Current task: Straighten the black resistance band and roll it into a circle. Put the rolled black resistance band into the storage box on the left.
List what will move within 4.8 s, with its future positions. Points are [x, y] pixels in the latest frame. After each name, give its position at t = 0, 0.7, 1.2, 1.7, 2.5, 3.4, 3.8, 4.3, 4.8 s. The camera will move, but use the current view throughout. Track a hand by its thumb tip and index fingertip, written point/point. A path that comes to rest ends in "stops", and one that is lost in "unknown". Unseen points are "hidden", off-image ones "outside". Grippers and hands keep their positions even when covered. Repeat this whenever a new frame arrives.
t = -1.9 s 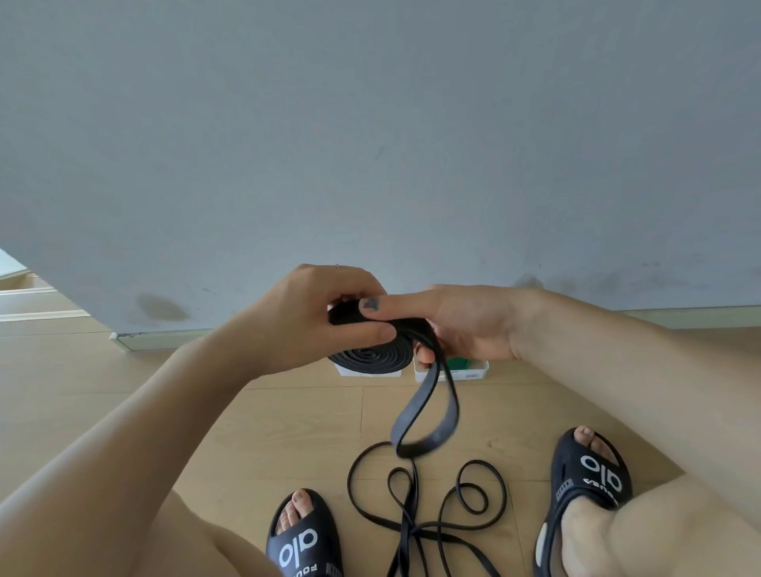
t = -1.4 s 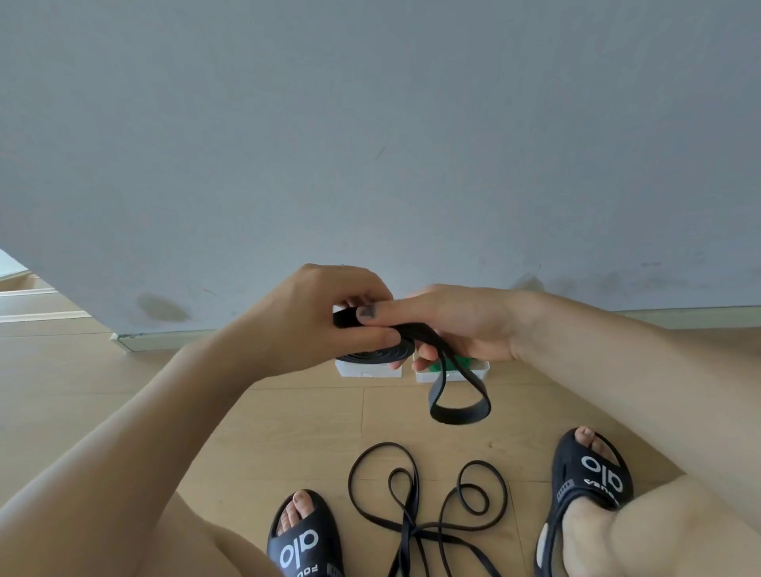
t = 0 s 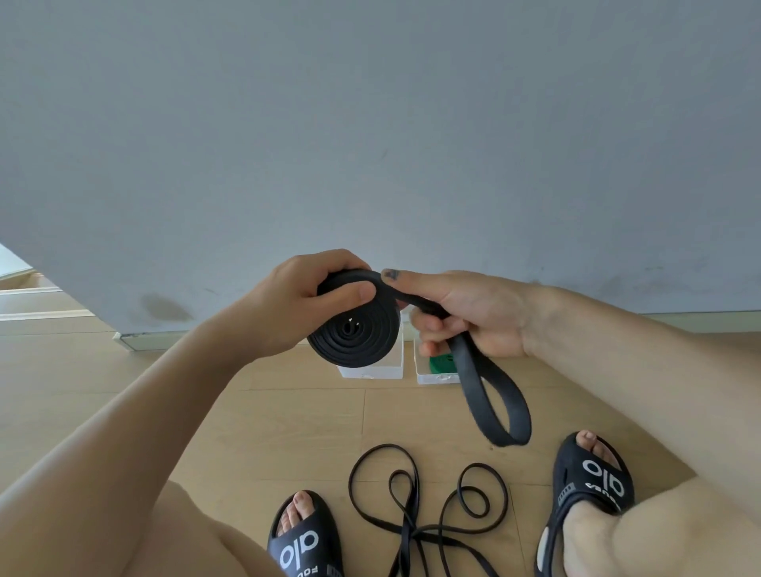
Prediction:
wide black resistance band: [357, 326] [370, 361] [357, 351] [350, 320] [356, 273] [377, 355] stops
left hand: [366, 284]/[374, 285] [399, 329]/[384, 333] [379, 317]/[369, 312] [358, 275]/[361, 283] [344, 228]/[364, 247] [363, 329]/[372, 345] [359, 341]/[352, 341] [367, 354]/[353, 354] [371, 355]/[359, 349]
right hand: [381, 276]/[389, 310] [359, 303]/[364, 355] [359, 297]/[357, 337] [389, 266]/[413, 288] [409, 233]/[392, 247] [388, 339]/[396, 340] [382, 342]/[387, 346] [390, 345]/[401, 347] [389, 351]/[402, 346]

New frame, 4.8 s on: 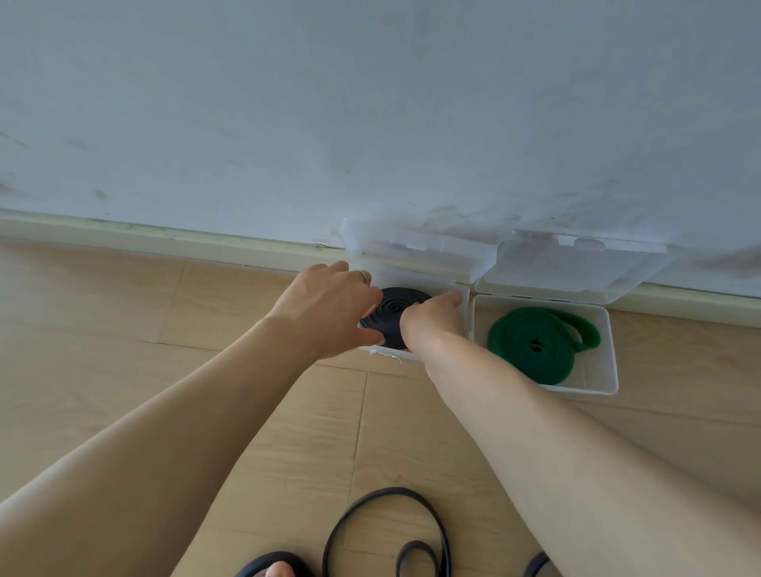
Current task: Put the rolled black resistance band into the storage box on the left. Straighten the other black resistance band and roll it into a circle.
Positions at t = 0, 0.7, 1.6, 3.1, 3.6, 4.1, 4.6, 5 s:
wide black resistance band: [392, 313] [398, 306] [399, 307] [486, 516] stops
thin black resistance band: [414, 544] [414, 544] [414, 544] outside outside outside outside outside
left hand: [388, 327]/[365, 308] [387, 319]/[373, 308] [381, 326]/[367, 315] outside unknown
right hand: [420, 313]/[442, 302] [422, 304]/[424, 309] [419, 308]/[436, 298] outside unknown

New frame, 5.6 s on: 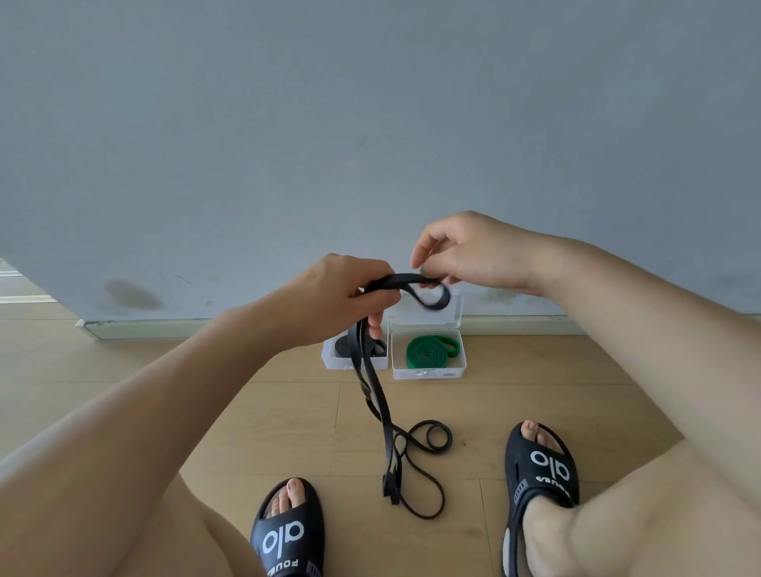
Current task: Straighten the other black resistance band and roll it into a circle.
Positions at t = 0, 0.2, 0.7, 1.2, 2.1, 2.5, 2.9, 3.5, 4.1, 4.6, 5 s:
thin black resistance band: [369, 363] [365, 362] [379, 358] [363, 350] [378, 359] [372, 357] [390, 346] [380, 347] [377, 335] [370, 330] [351, 333]
left hand: [394, 293]/[382, 310] [394, 291]/[378, 309] [393, 310]/[395, 308] [390, 299]/[383, 307] [391, 283]/[400, 304] [389, 295]/[371, 279] [389, 279]/[399, 281] [400, 282]/[393, 299] [393, 261]/[367, 273] [379, 272]/[377, 274] [379, 273]/[375, 281]
right hand: [426, 269]/[414, 266] [415, 235]/[388, 237] [388, 218]/[392, 226] [420, 197]/[433, 206] [379, 248]/[384, 286] [387, 245]/[385, 252] [384, 241]/[395, 238] [397, 225]/[399, 223] [411, 208]/[417, 208] [437, 197]/[444, 197] [441, 250]/[431, 267]

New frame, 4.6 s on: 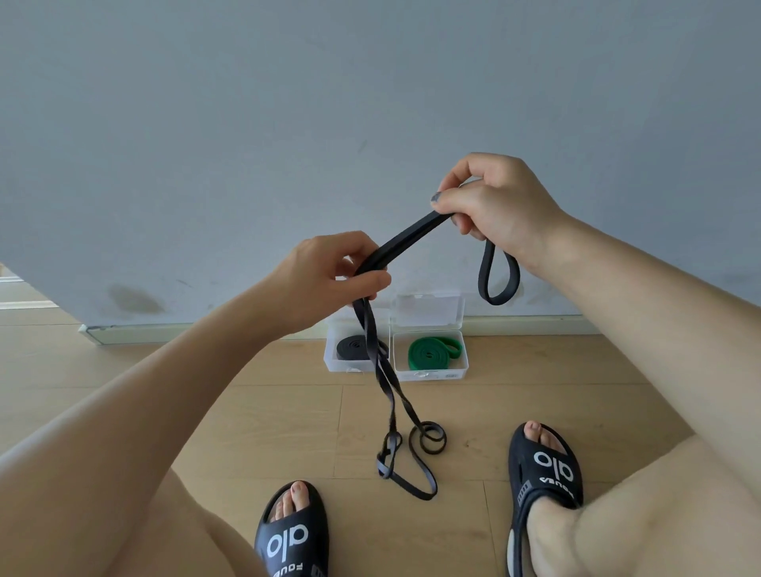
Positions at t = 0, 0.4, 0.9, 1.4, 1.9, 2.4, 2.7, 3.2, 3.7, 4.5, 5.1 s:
thin black resistance band: [372, 335] [353, 338] [363, 343] [372, 336] [375, 331] [366, 336] [376, 334] [386, 316] [361, 325] [348, 338] [362, 313]
left hand: [381, 277]/[379, 279] [381, 278]/[377, 286] [382, 290]/[382, 286] [390, 302]/[377, 298] [393, 288]/[395, 286] [385, 281]/[395, 286] [390, 294]/[374, 286] [396, 276]/[383, 306] [388, 284]/[393, 304] [394, 289]/[375, 315] [372, 283]/[365, 308]
right hand: [438, 201]/[445, 202] [442, 254]/[433, 271] [385, 261]/[402, 275] [401, 244]/[419, 254] [423, 233]/[424, 254] [402, 259]/[411, 289] [381, 254]/[410, 275] [388, 234]/[406, 253] [406, 223]/[417, 250] [381, 271]/[406, 290] [428, 239]/[461, 241]

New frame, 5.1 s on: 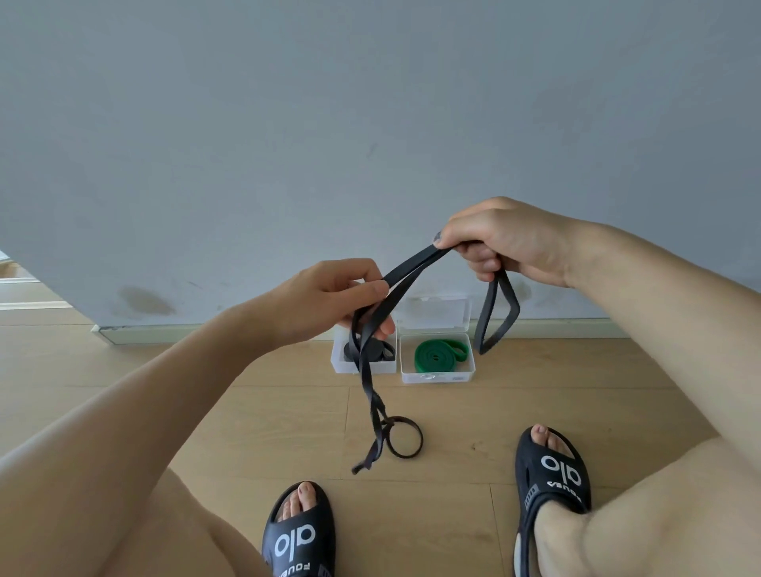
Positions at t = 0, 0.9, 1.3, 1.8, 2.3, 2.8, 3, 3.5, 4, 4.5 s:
thin black resistance band: [371, 315] [383, 297] [385, 295] [386, 296] [384, 306] [388, 306] [393, 308] [394, 295] [399, 283] [396, 277]
left hand: [381, 285]/[374, 310] [381, 282]/[387, 285] [376, 286]/[400, 301] [381, 276]/[386, 288] [385, 286]/[377, 283] [393, 281]/[387, 296] [392, 296]/[388, 298] [386, 293]/[383, 293] [380, 293]/[385, 286] [392, 273]/[392, 272]
right hand: [436, 243]/[469, 244] [449, 223]/[466, 227] [444, 224]/[466, 225] [453, 219]/[471, 222] [459, 268]/[450, 277] [402, 278]/[421, 300] [401, 265]/[421, 287] [421, 236]/[434, 258] [435, 246]/[426, 262] [397, 247]/[413, 270]

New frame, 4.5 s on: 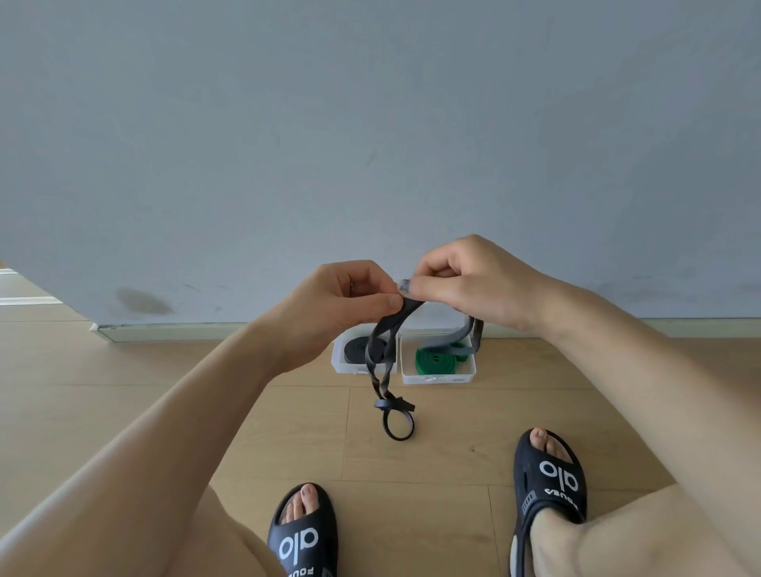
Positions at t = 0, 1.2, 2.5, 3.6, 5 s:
thin black resistance band: [398, 313] [406, 306] [422, 277] [404, 266] [426, 262]
left hand: [394, 306]/[394, 306] [395, 297]/[401, 300] [414, 296]/[414, 317] [411, 300]/[382, 282] [403, 275]/[410, 279]
right hand: [399, 283]/[416, 306] [416, 277]/[431, 302] [437, 204]/[453, 227] [438, 207]/[448, 228] [443, 194]/[459, 212]

